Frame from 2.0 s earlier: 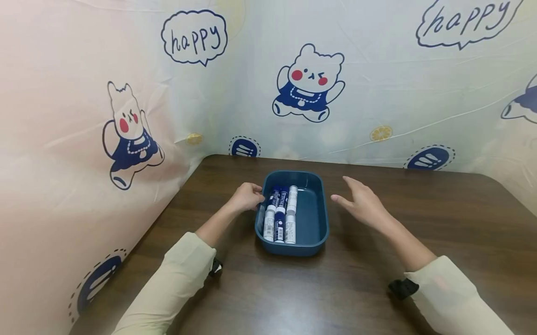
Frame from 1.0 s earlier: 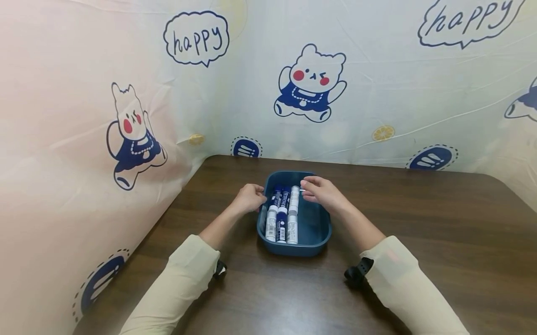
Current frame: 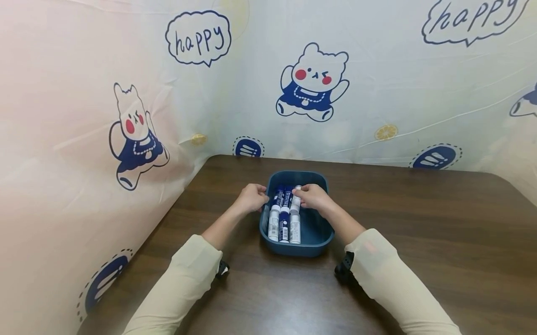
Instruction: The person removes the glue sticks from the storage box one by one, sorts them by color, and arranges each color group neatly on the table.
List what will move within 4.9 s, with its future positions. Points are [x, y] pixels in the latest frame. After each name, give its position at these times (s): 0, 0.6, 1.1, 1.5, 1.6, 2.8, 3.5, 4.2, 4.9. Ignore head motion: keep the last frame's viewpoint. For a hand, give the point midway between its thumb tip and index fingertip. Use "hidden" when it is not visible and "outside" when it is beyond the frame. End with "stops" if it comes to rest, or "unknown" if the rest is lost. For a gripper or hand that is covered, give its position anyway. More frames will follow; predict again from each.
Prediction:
white glue stick: [296, 200] [296, 199] [297, 199] [297, 199] [297, 199] [294, 190] [296, 178] [311, 173] [341, 178]
right hand: [290, 190] [289, 201] [287, 205] [289, 204] [289, 204] [287, 192] [290, 181] [305, 177] [335, 182]

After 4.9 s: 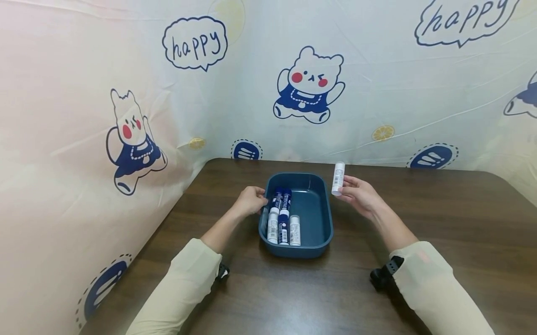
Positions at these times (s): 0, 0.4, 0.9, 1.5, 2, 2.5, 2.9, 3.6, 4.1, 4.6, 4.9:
white glue stick: [338, 180] [345, 185] [346, 194] [348, 198] stops
right hand: [333, 183] [340, 189] [341, 197] [343, 200] [342, 204] [342, 206] [342, 205] [342, 205] [343, 203] [345, 197] [343, 192]

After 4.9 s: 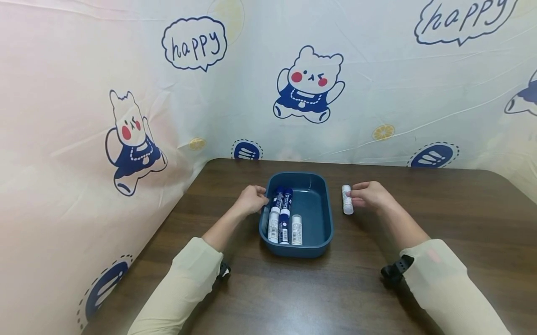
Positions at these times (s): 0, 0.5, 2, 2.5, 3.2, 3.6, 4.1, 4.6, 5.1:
right hand: [343, 192] [332, 190] [294, 211] [287, 219] [286, 223] [287, 224] [285, 230] [286, 229] [285, 222]

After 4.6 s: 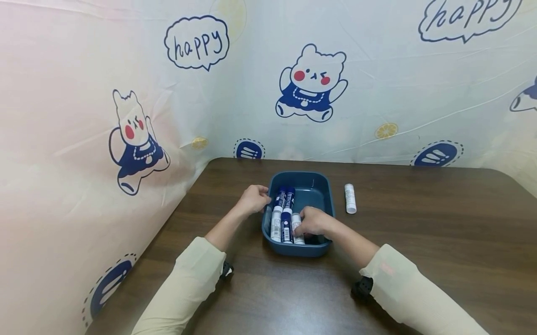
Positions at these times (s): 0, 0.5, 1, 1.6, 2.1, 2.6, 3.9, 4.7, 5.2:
white glue stick: [298, 229] [296, 226] [295, 226] [293, 219] [296, 208] [306, 198] [358, 179] [365, 186] [364, 193]
right hand: [288, 228] [288, 221] [288, 219] [286, 211] [290, 200] [301, 189] [355, 172] [359, 180] [358, 189]

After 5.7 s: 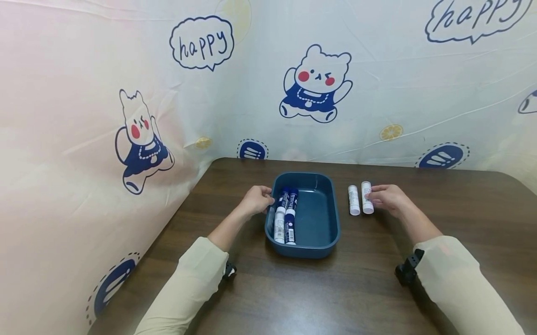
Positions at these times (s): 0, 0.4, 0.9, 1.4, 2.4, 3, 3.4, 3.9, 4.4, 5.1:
right hand: [361, 194] [360, 196] [358, 198] [358, 199] [360, 197] [352, 181] [332, 177] [318, 178] [302, 182] [290, 191]

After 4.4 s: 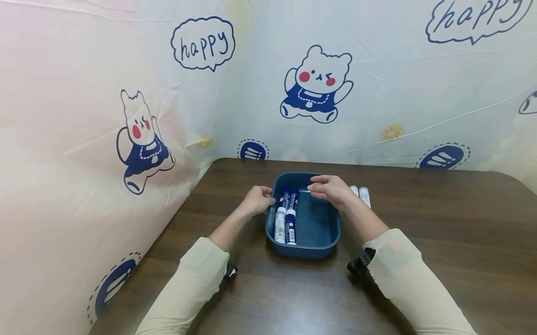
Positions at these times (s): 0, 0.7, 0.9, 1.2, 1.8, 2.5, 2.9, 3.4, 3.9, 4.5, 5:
blue glue stick: [292, 202] [292, 202] [292, 202] [292, 201] [293, 201] [292, 201] [291, 199] [290, 195] [292, 184] [304, 185] [323, 193]
right hand: [303, 183] [290, 191] [289, 195] [288, 200] [285, 204] [285, 203] [285, 200] [285, 195] [287, 185] [299, 186] [319, 194]

